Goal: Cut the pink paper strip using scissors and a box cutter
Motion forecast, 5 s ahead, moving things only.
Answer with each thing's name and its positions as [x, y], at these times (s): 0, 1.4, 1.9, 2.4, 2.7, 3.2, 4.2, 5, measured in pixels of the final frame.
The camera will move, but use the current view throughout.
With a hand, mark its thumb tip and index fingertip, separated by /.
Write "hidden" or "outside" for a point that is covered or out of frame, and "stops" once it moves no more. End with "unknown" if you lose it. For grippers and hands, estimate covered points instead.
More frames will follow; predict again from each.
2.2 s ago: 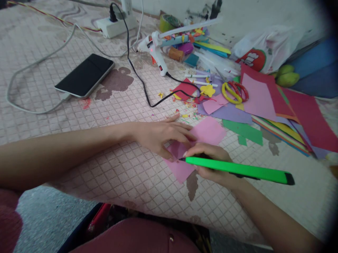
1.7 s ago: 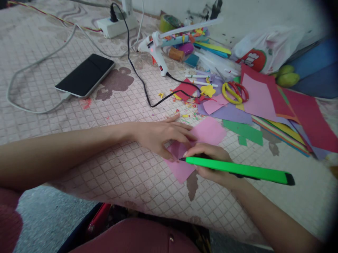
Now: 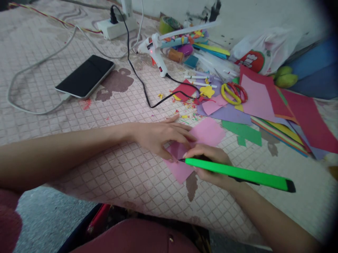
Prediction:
green and black box cutter: [237, 173] [261, 144] [262, 121] [280, 172] [261, 182] [256, 173] [245, 167] [244, 166]
pink paper strip: [193, 146] [194, 149] [198, 139] [198, 139] stops
left hand: [172, 160]/[196, 154] [178, 167]/[196, 154] [181, 165]/[199, 154] [183, 147]/[195, 144] [180, 153]/[193, 151] [184, 166]/[195, 153] stops
right hand: [193, 164]/[187, 159] [226, 130]/[224, 125] [229, 118]/[224, 114] [218, 156]/[214, 149] [207, 164]/[203, 158] [206, 164]/[202, 160] [202, 164]/[196, 160] [202, 164]/[195, 160]

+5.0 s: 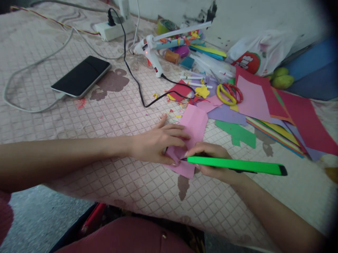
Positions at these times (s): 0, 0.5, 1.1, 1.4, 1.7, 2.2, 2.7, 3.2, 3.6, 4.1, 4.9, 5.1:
green and black box cutter: [234, 164] [238, 165] [235, 167] [234, 166] [235, 165] [240, 165] [242, 181] stops

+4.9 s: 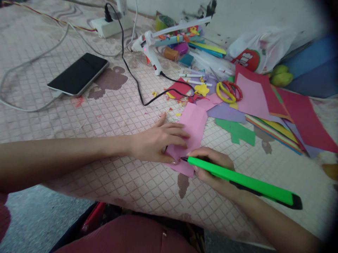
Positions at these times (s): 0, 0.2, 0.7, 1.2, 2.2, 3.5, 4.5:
green and black box cutter: [240, 180] [240, 180] [247, 172] [270, 181] [247, 190] [255, 190] [252, 191]
left hand: [176, 162]/[187, 151] [176, 163]/[187, 151] [177, 162]/[188, 150] [181, 167]/[191, 146] [177, 168]/[192, 154] [179, 170]/[192, 158] [178, 171]/[193, 159]
right hand: [194, 161]/[188, 158] [193, 161]/[188, 158] [201, 158]/[197, 153] [214, 158]/[210, 153] [200, 166]/[193, 165] stops

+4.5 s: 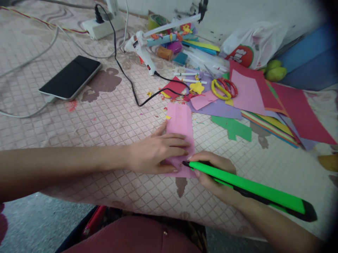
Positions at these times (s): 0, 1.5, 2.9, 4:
green and black box cutter: [247, 187] [256, 185] [273, 182] [260, 187]
left hand: [176, 170]/[190, 158] [179, 172]/[194, 155] [192, 170]/[203, 152] [193, 166]/[200, 159]
right hand: [198, 164]/[191, 163] [203, 165]/[197, 163] [220, 165]/[216, 164] [208, 167]/[202, 164]

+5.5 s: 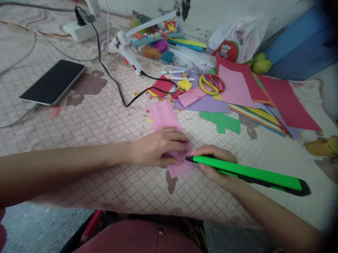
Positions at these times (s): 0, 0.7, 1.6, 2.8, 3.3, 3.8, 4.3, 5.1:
green and black box cutter: [246, 173] [243, 177] [249, 183] [246, 182] [267, 171] [262, 169] [250, 177] [246, 177]
left hand: [181, 163]/[189, 155] [181, 163]/[190, 154] [181, 162]/[189, 154] [181, 162]/[189, 154] [179, 154]/[192, 143] [173, 154]/[184, 137] [179, 159]/[192, 149] [179, 159]/[192, 148]
right hand: [199, 161]/[193, 158] [196, 162]/[190, 159] [199, 162]/[192, 160] [199, 163]/[191, 159] [214, 156]/[209, 150] [210, 155]/[206, 150] [202, 159]/[195, 154] [201, 158]/[193, 153]

